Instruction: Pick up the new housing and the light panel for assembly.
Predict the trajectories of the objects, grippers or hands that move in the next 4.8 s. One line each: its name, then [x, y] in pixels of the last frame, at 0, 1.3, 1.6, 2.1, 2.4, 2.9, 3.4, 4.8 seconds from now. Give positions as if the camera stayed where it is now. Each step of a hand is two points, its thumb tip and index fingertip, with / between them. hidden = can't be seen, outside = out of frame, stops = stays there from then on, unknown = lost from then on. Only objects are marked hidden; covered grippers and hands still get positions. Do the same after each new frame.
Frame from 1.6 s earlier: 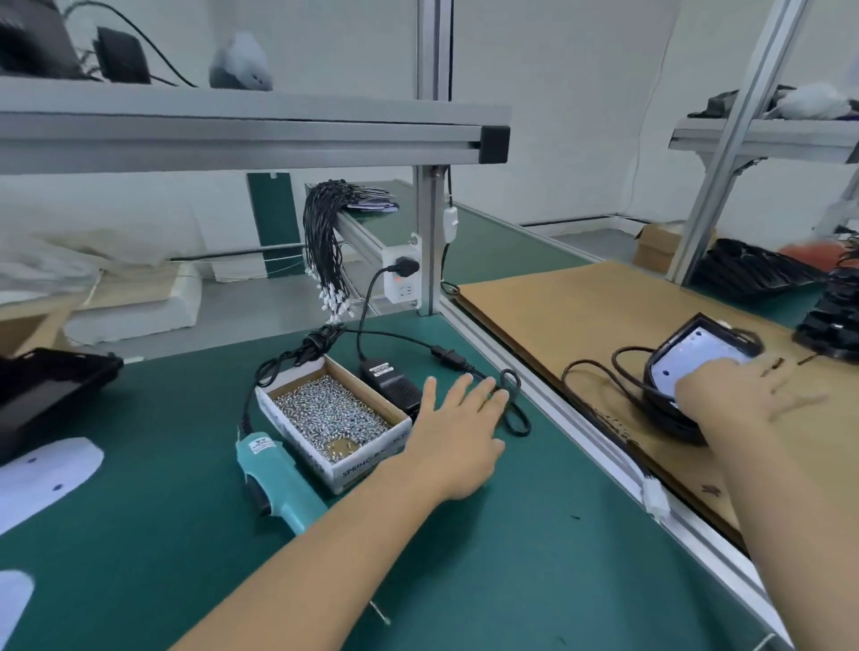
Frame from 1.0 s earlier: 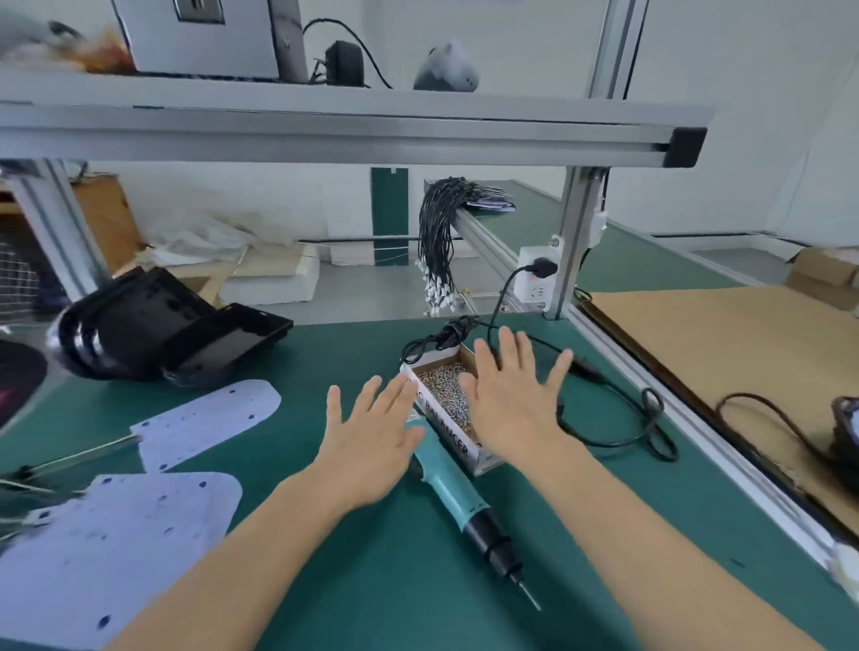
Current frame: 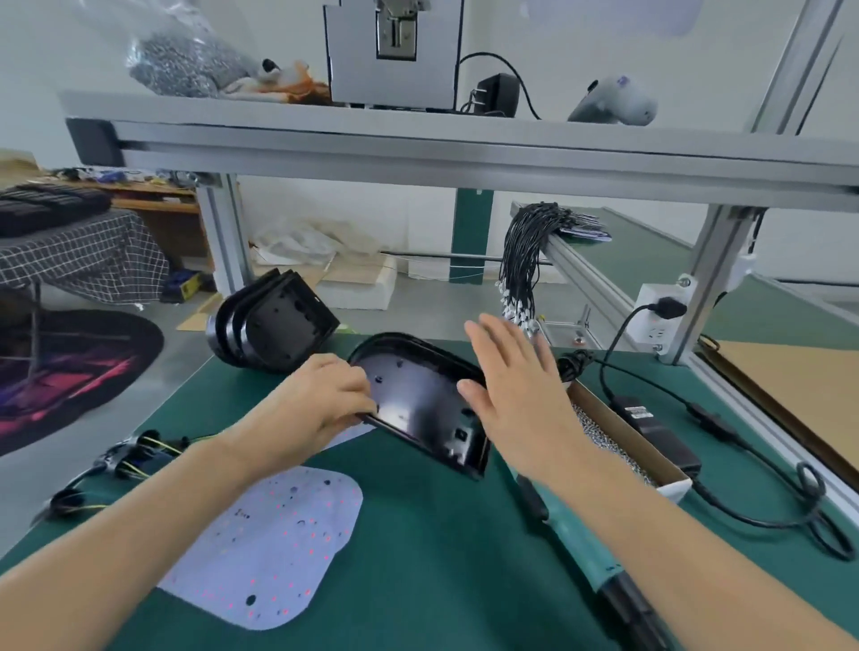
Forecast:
black plastic housing: [423, 401] [437, 553] [437, 553] [437, 553] [437, 553] [437, 553] [437, 553] [399, 364]
white LED light panel with cable: [266, 548] [240, 499] [362, 457] [551, 498] [574, 466] [570, 515] [558, 445] [554, 436]
left hand: [370, 403]/[367, 418] [189, 418]/[207, 411] [244, 424]/[270, 356] [188, 315]/[215, 314] [184, 359]/[186, 373] [215, 295]/[238, 258] [529, 464]/[527, 476] [343, 380]/[304, 364]
right hand: [461, 370]/[467, 316] [223, 464]/[238, 429] [365, 392]/[350, 384] [513, 435]/[497, 422] [538, 412]/[515, 393] [545, 450]/[543, 453] [427, 299]/[415, 328] [485, 346]/[520, 365]

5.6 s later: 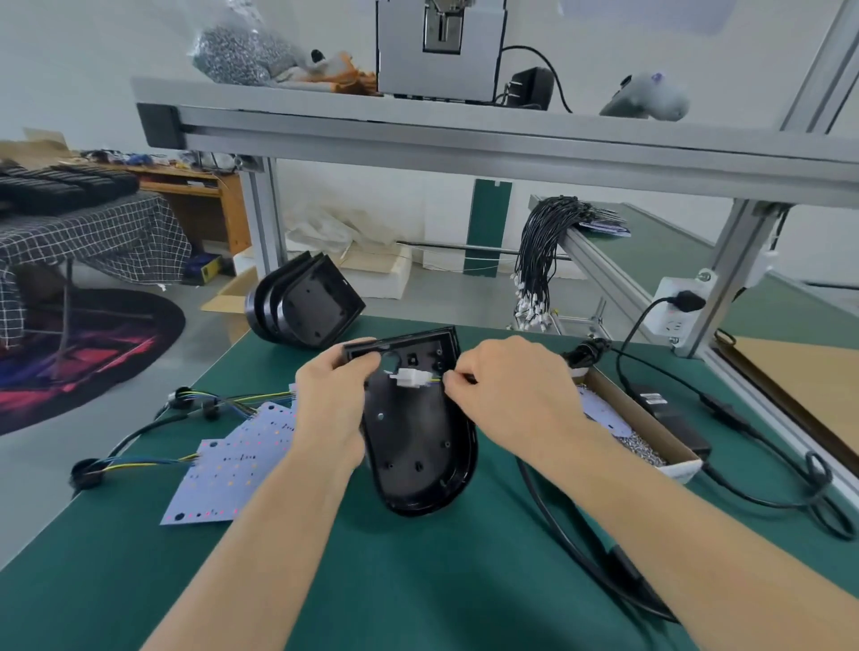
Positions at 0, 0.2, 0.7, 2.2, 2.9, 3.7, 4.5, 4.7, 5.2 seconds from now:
black plastic housing: [416, 427] [428, 426] [438, 425] [442, 391] [444, 370] [455, 388] [453, 380] [437, 369] [410, 361]
white LED light panel with cable: [601, 411] [600, 411] [603, 411] [591, 406] [587, 402] [600, 411] [588, 412] stops
left hand: [377, 355]/[383, 344] [401, 360]/[397, 337] [395, 366]/[396, 334] [417, 352]/[413, 319] [400, 341]/[401, 340] [415, 352]/[422, 343] [397, 354]/[403, 353] [380, 340]/[385, 337] [358, 324]/[364, 335]
right hand: [455, 360]/[489, 385] [456, 352]/[491, 376] [434, 365]/[480, 393] [485, 422]/[482, 411] [439, 422]/[438, 408] [462, 399]/[467, 401] [503, 514]/[499, 454] [516, 475]/[511, 447] [566, 326]/[565, 321]

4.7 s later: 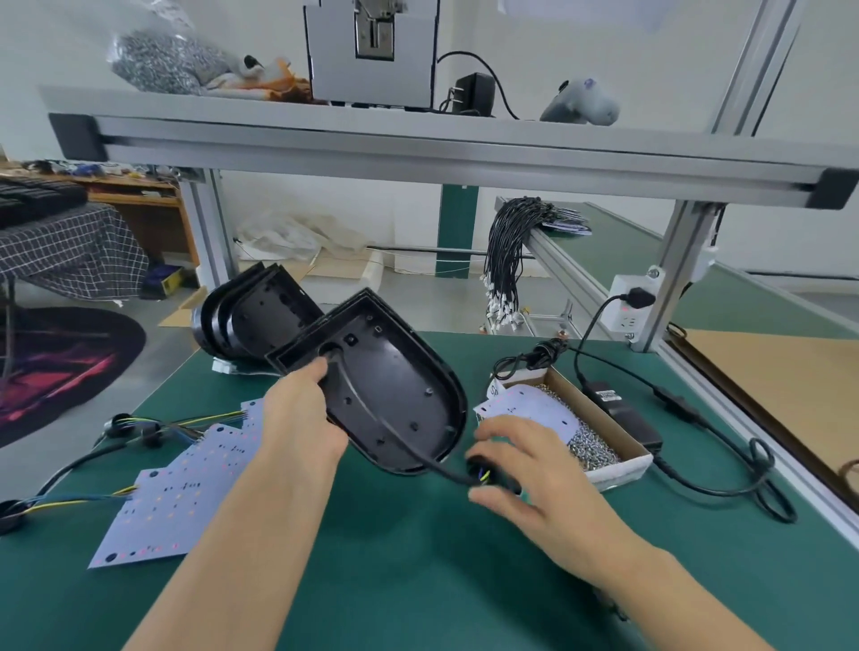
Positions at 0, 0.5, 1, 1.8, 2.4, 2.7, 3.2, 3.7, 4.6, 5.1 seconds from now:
black plastic housing: [380, 384] [350, 378] [392, 394] [406, 421] [391, 425] [377, 426] [376, 431] [387, 436] [368, 434] [408, 436]
white LED light panel with cable: [532, 409] [536, 414] [540, 419] [536, 437] [518, 434] [508, 435] [506, 427] [514, 435] [510, 440] [524, 444]
left hand: [327, 355]/[331, 352] [303, 339]/[308, 351] [363, 339]/[367, 336] [396, 394]/[397, 356] [390, 420]/[386, 365] [368, 415]/[361, 374] [363, 428]/[355, 383] [372, 423]/[372, 377] [358, 437]/[354, 388] [387, 419]/[400, 354]
right hand: [466, 486]/[462, 457] [512, 331]/[513, 326] [400, 370]/[412, 339] [399, 357]/[399, 350] [398, 352]/[399, 351] [375, 383]/[362, 359] [365, 377]/[372, 374] [381, 372]/[383, 373] [379, 391]/[373, 385] [396, 359]/[406, 370]

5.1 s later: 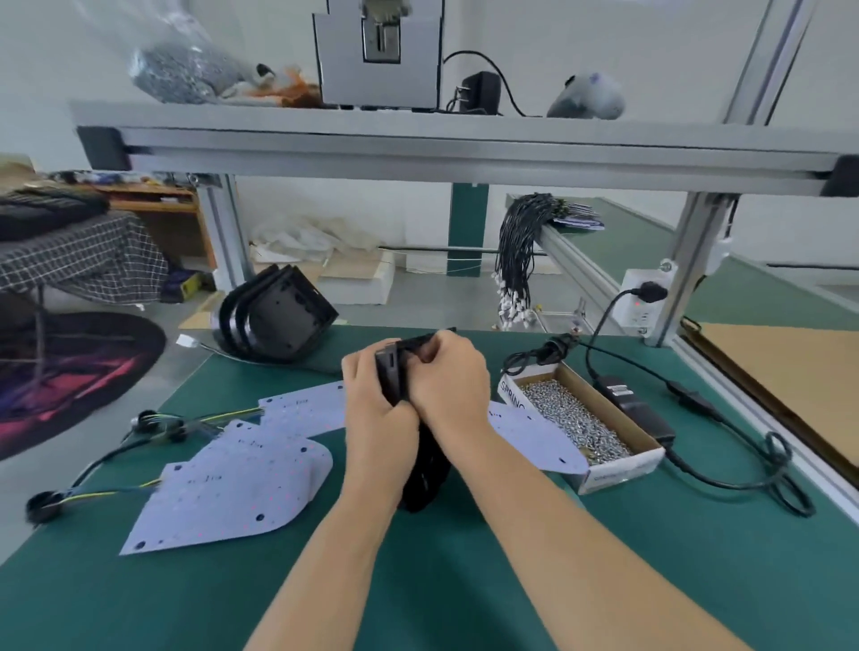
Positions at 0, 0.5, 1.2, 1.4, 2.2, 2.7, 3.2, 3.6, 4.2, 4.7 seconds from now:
black plastic housing: [419, 430] [422, 381] [431, 397] [443, 434] [436, 446] [451, 416] [459, 451] [480, 470] [474, 487] [473, 431]
white LED light panel with cable: [534, 438] [454, 490] [450, 502] [427, 439] [461, 408] [463, 414] [464, 464] [482, 474] [476, 491] [475, 435]
left hand: [398, 413]/[410, 350] [389, 339]/[396, 329] [411, 362]/[419, 338] [407, 374]/[412, 361] [397, 382]/[405, 371] [449, 401]/[433, 383] [437, 410]/[431, 389] [456, 419]/[462, 398] [455, 396]/[448, 408] [457, 499]/[454, 444]
right hand: [406, 355]/[417, 365] [509, 285]/[486, 321] [448, 319]/[445, 328] [480, 328]/[477, 337] [504, 440]/[483, 438] [452, 500]/[429, 456] [498, 421]/[523, 382] [511, 405]/[504, 413] [490, 409]/[482, 428] [483, 431]/[482, 398]

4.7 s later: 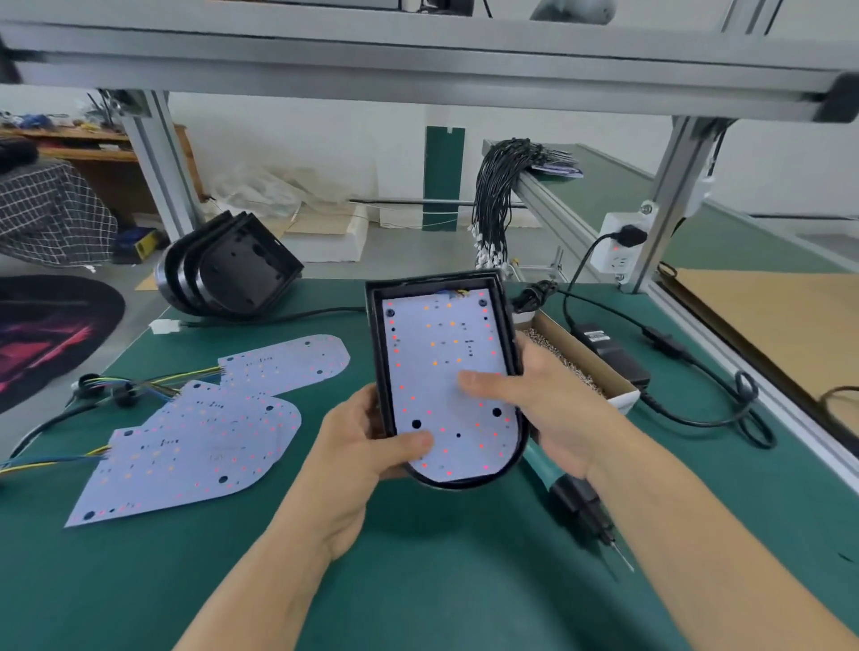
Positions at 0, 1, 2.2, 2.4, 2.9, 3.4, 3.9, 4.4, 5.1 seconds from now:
black plastic housing: [447, 380] [436, 437] [458, 462] [431, 421] [451, 430] [447, 415] [446, 422] [452, 428] [458, 441]
white LED light panel with cable: [448, 384] [436, 436] [456, 467] [431, 424] [456, 434] [453, 419] [447, 431] [454, 440] [458, 454]
left hand: [430, 449]/[427, 395] [423, 348]/[424, 350] [454, 417]/[468, 374] [443, 404]/[435, 342] [448, 409]/[460, 364] [434, 380]/[450, 337] [446, 413]/[452, 360] [455, 408]/[464, 331] [451, 431]/[426, 361]
right hand: [457, 379]/[456, 346] [469, 368]/[459, 377] [459, 315]/[456, 341] [457, 301]/[448, 320] [453, 302]/[467, 330] [456, 298]/[461, 329] [471, 274]/[471, 298] [460, 293]/[449, 316] [445, 338]/[432, 353]

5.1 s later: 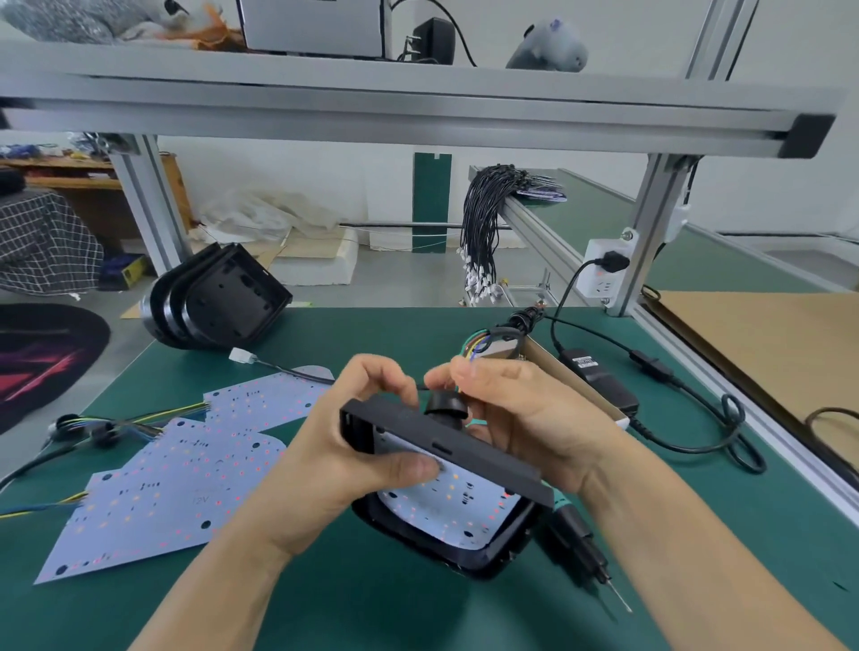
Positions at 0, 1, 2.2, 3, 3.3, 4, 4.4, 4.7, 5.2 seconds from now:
black plastic housing: [447, 485] [454, 495] [391, 483] [369, 499] [373, 499] [389, 492] [411, 488] stops
white LED light panel with cable: [447, 499] [453, 514] [386, 478] hidden hidden [390, 500] [415, 500] [413, 503] [417, 495]
left hand: [439, 475]/[413, 401] [445, 491]/[402, 422] [385, 450]/[381, 396] [360, 437]/[359, 412] [376, 448]/[368, 408] [375, 466]/[368, 421] [402, 467]/[396, 426] [401, 467]/[397, 426] [409, 461]/[400, 420]
right hand: [432, 380]/[420, 393] [466, 429]/[438, 409] [406, 373]/[392, 380] [376, 391]/[370, 404] [385, 391]/[372, 410] [419, 397]/[391, 392] [433, 392]/[411, 396] [444, 394]/[419, 398] [431, 401]/[409, 398]

